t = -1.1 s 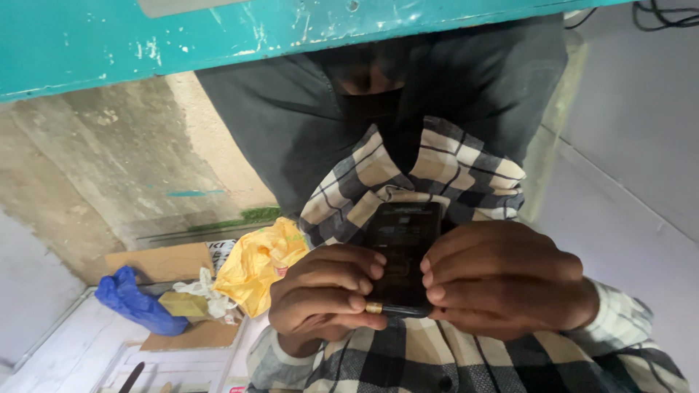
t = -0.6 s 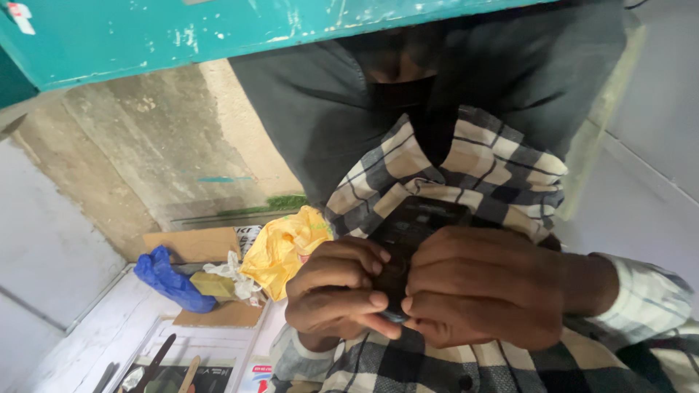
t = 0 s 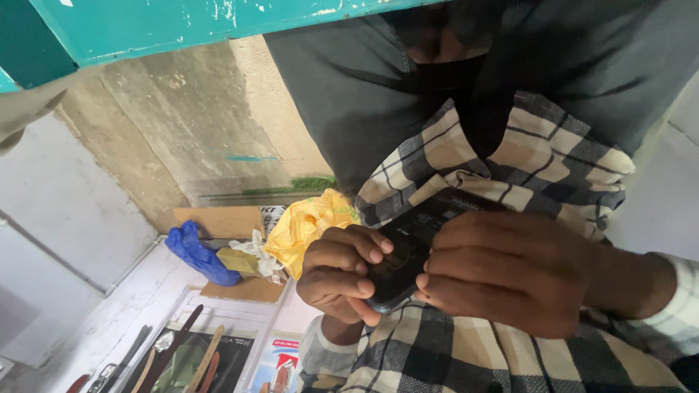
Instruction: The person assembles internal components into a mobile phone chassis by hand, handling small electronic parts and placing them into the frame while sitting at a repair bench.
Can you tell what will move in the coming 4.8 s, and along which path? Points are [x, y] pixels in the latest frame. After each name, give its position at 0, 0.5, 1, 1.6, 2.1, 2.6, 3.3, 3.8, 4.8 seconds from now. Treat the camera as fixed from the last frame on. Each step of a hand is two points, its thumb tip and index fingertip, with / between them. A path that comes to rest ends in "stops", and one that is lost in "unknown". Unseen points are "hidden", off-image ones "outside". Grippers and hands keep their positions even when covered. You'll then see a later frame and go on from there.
dark mobile phone chassis: [426, 242] [425, 239] [396, 218] [433, 238] [447, 257] [448, 279] [454, 279] [460, 266] [465, 272]
left hand: [374, 329]/[367, 286] [366, 326]/[364, 286] [357, 227]/[337, 213] [320, 240]/[340, 188] [383, 273]/[387, 248] [367, 302]/[380, 270] [393, 303]/[392, 276] [400, 279]/[398, 263] [413, 280]/[410, 263]
right hand: [434, 315]/[427, 285] [415, 310]/[414, 282] [425, 233]/[419, 184] [477, 296]/[417, 212] [548, 275]/[502, 235] [555, 288]/[536, 256] [560, 264]/[560, 249] [570, 260]/[558, 236] [568, 258]/[563, 242]

